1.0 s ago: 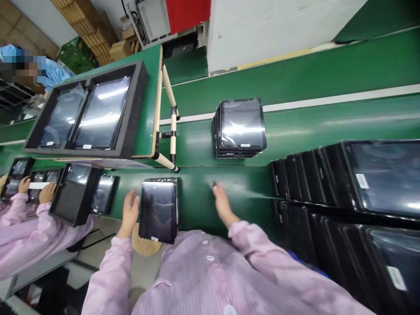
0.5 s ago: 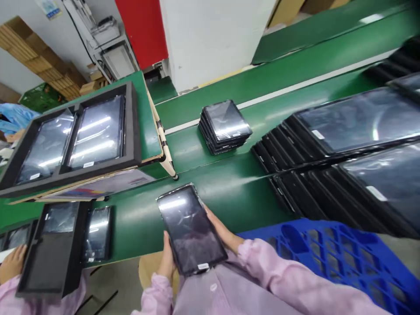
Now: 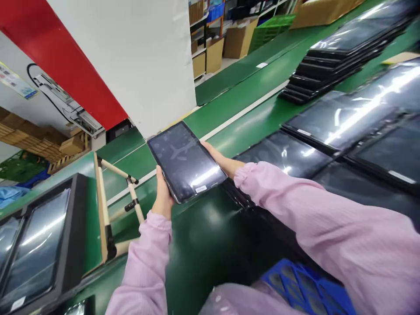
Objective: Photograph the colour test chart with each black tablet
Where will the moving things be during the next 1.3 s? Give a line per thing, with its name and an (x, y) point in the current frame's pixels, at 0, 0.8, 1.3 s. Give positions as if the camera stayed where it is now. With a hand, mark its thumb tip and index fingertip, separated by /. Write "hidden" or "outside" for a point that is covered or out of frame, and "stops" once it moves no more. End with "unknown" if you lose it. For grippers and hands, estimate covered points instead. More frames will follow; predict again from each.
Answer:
black tablet with white label: (186, 161) (198, 144) (201, 142)
left hand: (158, 166)/(177, 166) (176, 156)/(187, 157) (188, 218)/(194, 219)
right hand: (200, 137)/(192, 151) (206, 133)/(205, 142) (206, 135)/(211, 123)

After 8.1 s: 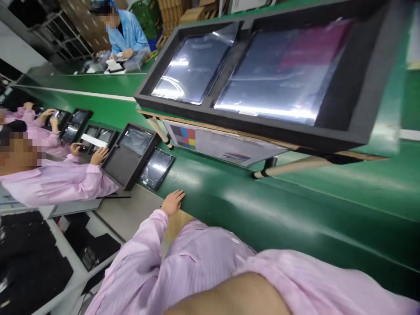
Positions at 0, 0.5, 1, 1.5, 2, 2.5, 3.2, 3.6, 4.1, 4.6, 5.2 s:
black tablet with camera app open: (156, 169) (156, 169) (156, 169) (155, 171) (175, 176) (191, 186) (191, 189) (193, 191) (187, 178) stops
left hand: (184, 204)/(185, 195) (172, 199)/(177, 190) (150, 193)/(151, 193) (138, 186)/(138, 180) (153, 188)/(155, 182) (173, 190)/(174, 180) (173, 198)/(174, 181) (178, 191)/(178, 181) (174, 202)/(155, 180) (176, 203)/(153, 184) (177, 207)/(153, 183)

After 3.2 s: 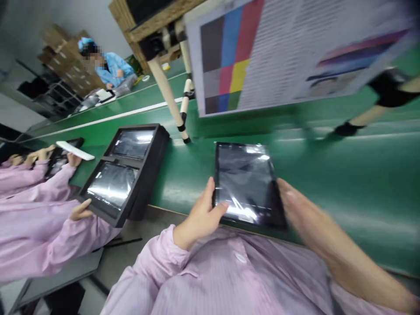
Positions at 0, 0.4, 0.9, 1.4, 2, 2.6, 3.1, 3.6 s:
black tablet with camera app open: (247, 185) (251, 188) (257, 146) (259, 139) (260, 143) (245, 179) (270, 178) (261, 167)
left hand: (227, 205)/(211, 179) (230, 189)/(218, 177) (244, 205)/(192, 163) (252, 207)/(192, 168) (259, 215)/(190, 171) (187, 177)/(189, 156) (207, 173)/(205, 156) (213, 168)/(211, 152)
right hand: (278, 191)/(273, 178) (280, 182)/(274, 175) (358, 167)/(282, 156) (366, 170)/(276, 150) (355, 172)/(274, 148) (394, 214)/(344, 134) (383, 185)/outside unknown

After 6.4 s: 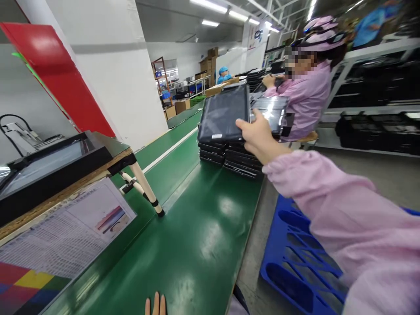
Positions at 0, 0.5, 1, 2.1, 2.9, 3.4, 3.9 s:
black tablet with protective film: hidden hidden hidden hidden outside (158, 306) (164, 295)

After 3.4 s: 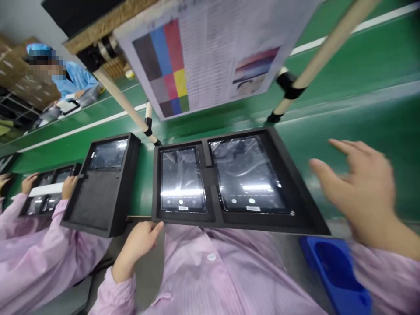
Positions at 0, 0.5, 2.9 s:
black foam two-slot tray: (220, 179) (218, 178) (238, 207)
black tablet with protective film: (248, 173) (243, 172) (175, 161)
black tablet with protective film: (181, 179) (184, 178) (199, 220)
left hand: (166, 219)/(158, 235) (164, 194)/(161, 180) (193, 204)/(140, 178)
right hand: (303, 161)/(316, 145) (270, 178)/(280, 177) (253, 173)/(207, 166)

